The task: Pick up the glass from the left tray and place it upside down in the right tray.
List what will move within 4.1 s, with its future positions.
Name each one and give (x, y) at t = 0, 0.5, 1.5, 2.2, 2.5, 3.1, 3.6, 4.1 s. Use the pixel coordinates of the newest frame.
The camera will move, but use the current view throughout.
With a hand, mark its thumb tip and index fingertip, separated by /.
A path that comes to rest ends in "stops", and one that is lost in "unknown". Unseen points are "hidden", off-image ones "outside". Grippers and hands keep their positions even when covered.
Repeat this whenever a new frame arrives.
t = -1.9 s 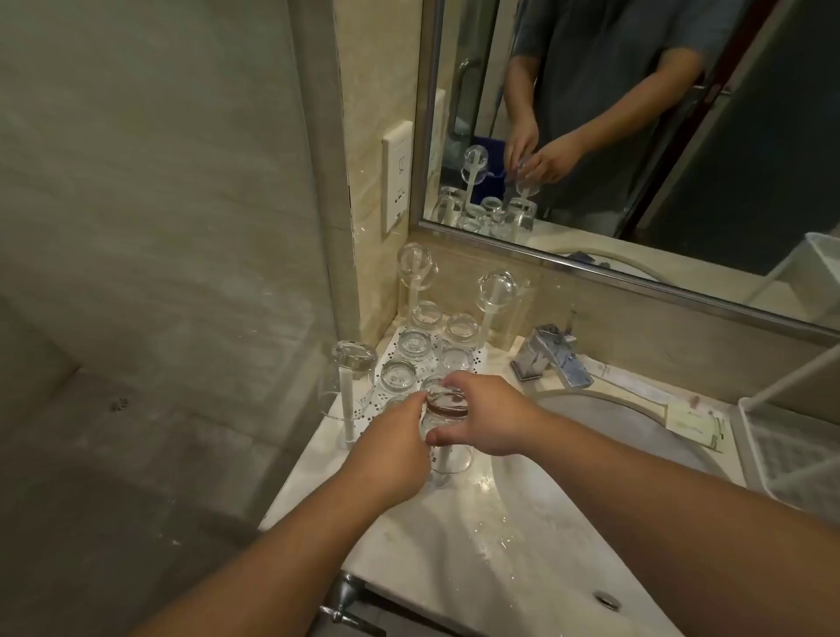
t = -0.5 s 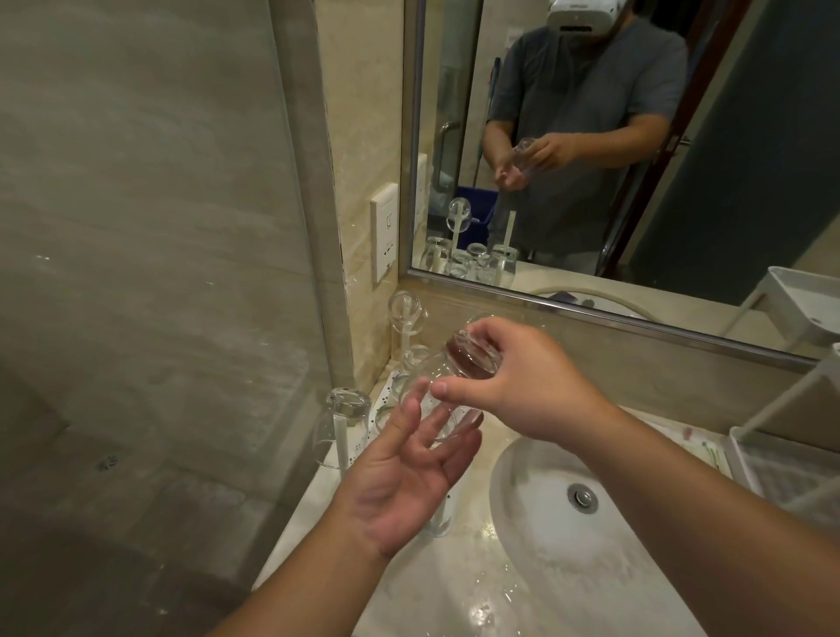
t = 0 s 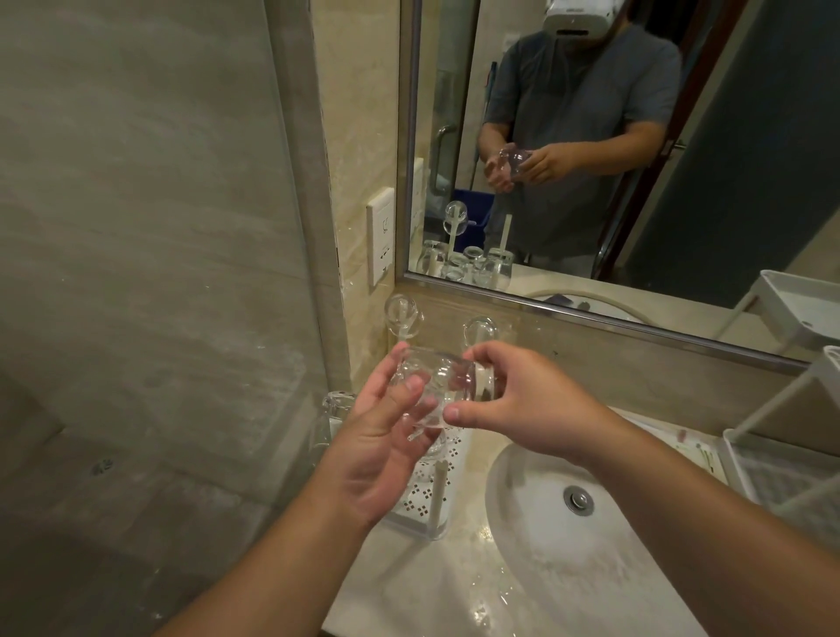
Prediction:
clear glass tumbler: (444, 385) (443, 377) (611, 398) outside outside outside outside outside
left hand: (432, 387)/(415, 341) (478, 386)/(434, 316) (651, 435)/(603, 350) outside outside outside outside outside
right hand: (435, 415)/(451, 365) (423, 437)/(441, 358) (585, 452)/(624, 348) outside outside outside outside outside

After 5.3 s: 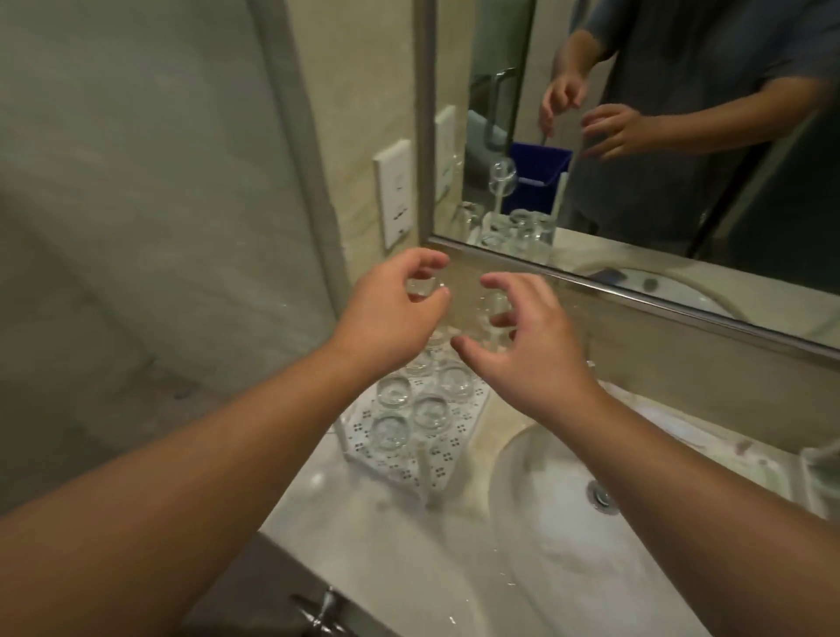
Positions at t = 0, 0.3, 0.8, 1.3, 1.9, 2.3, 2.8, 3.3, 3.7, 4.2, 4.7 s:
clear glass tumbler: (331, 389) (331, 389) (331, 389) (328, 380) (334, 359) (356, 316) (412, 301) (410, 323) (409, 331) (439, 327) (566, 351)
left hand: (446, 287)/(452, 257) (352, 320)/(354, 292) (320, 377)/(308, 336) (327, 425)/(329, 368) (340, 404)/(329, 341) (362, 363)/(348, 286) (401, 340)/(399, 300) (370, 315)/(421, 323) (397, 314)/(413, 306) (463, 360)/(439, 288) (583, 395)/(566, 316)
right hand: (453, 340)/(476, 280) (351, 365)/(367, 302) (319, 396)/(331, 329) (315, 390)/(320, 345) (318, 373)/(320, 327) (340, 333)/(338, 281) (401, 313)/(422, 261) (403, 346)/(442, 301) (389, 368)/(429, 312) (421, 380)/(459, 302) (531, 400)/(585, 305)

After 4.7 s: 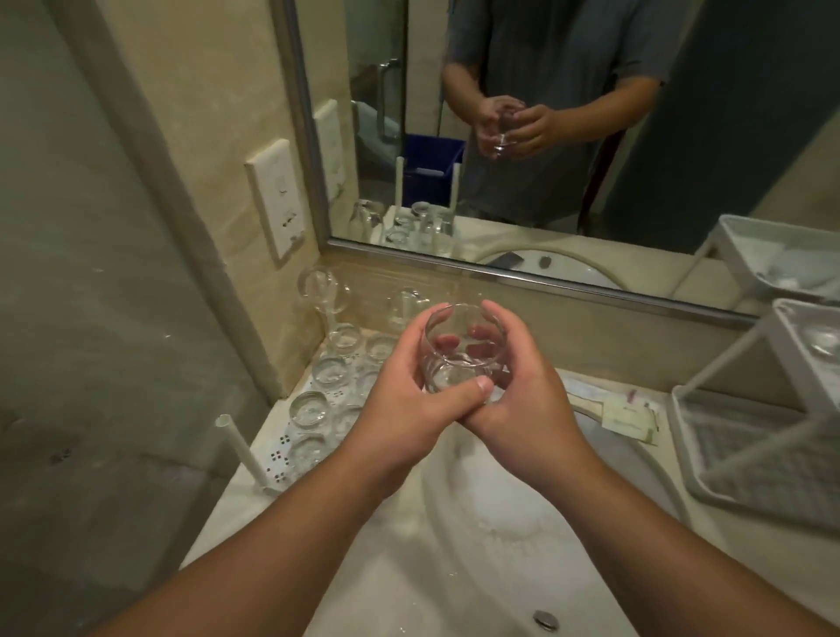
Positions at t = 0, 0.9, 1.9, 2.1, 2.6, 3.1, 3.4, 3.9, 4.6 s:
clear glass tumbler: (463, 349) outside outside outside outside outside stops
left hand: (485, 390)/(461, 313) outside outside outside outside outside (799, 321)/(798, 297) (446, 309)/(448, 292) (371, 299)/(371, 298)
right hand: (436, 405)/(475, 301) outside outside outside outside outside (836, 299)/outside (470, 313)/(494, 266) (384, 332)/(398, 273)

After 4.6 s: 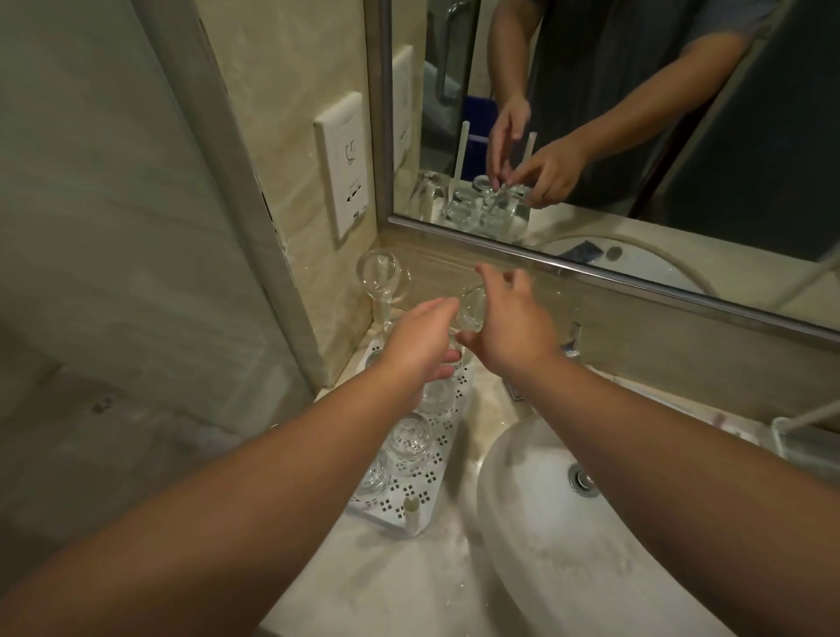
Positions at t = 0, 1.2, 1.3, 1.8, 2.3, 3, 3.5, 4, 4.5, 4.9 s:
clear glass tumbler: (476, 310) (506, 330) (512, 341) (517, 385) (553, 364) (572, 374) (809, 421) outside outside outside
left hand: (452, 298)/(449, 297) (474, 309)/(510, 349) (473, 308)/(527, 363) (498, 326)/(544, 383) (566, 345)/(538, 308) (576, 431)/(559, 307) (810, 491)/(795, 359) outside outside outside
right hand: (456, 334)/(478, 266) (493, 368)/(498, 302) (494, 382)/(502, 315) (486, 451)/(508, 358) (526, 401)/(601, 295) (526, 416)/(619, 305) (733, 455)/outside outside outside outside

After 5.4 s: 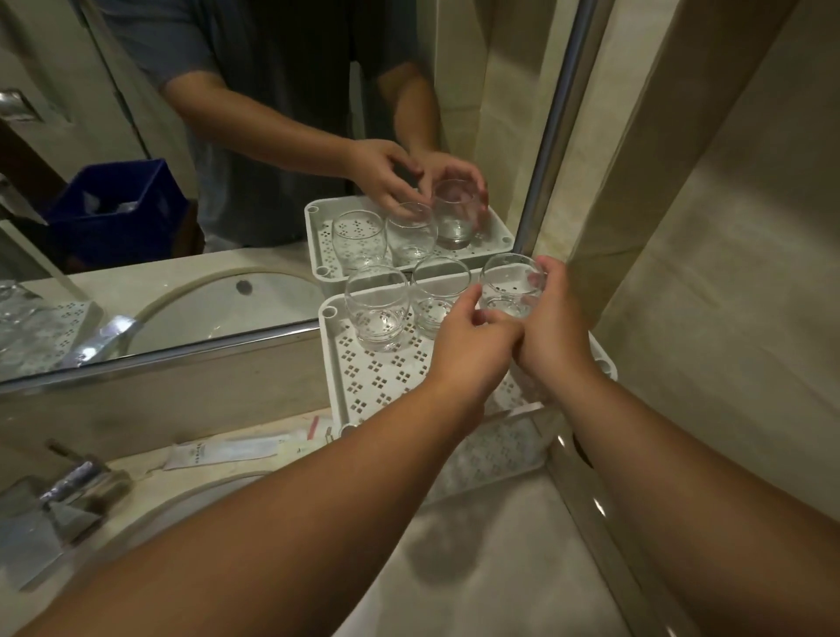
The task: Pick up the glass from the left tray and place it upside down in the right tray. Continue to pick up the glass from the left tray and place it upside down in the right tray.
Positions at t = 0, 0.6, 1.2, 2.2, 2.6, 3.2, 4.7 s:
left hand: (517, 331)/(477, 284) (523, 345)/(496, 305) (339, 353)/(341, 319) outside outside outside outside
right hand: (507, 296)/(524, 262) (483, 306)/(526, 257) (364, 358)/(402, 273) outside outside outside unknown

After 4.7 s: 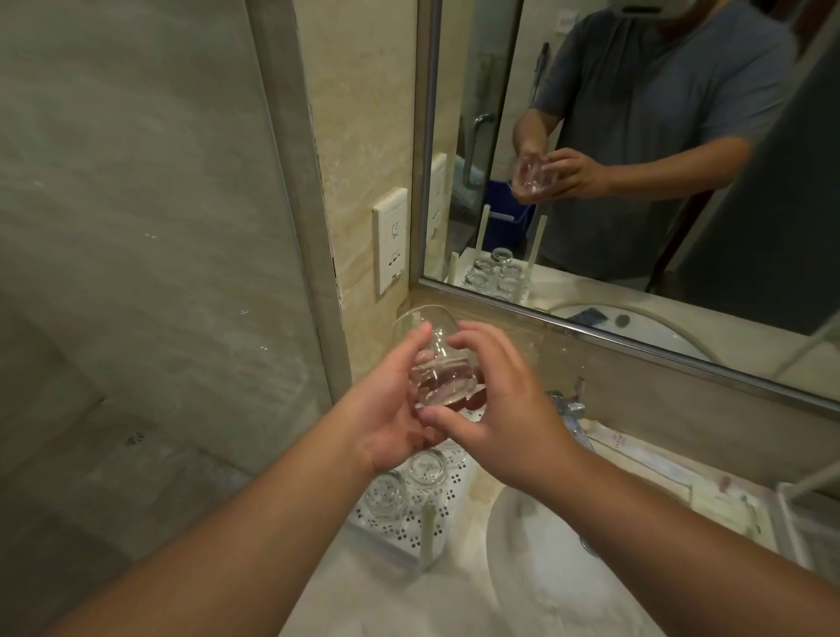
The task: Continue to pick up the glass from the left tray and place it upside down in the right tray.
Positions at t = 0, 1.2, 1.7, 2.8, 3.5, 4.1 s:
clear glass tumbler: (438, 359) (716, 433) outside outside outside outside
left hand: (436, 323)/(461, 359) (724, 483)/(694, 385) outside outside outside outside
right hand: (422, 416)/(443, 344) (653, 478)/(720, 381) outside outside outside outside

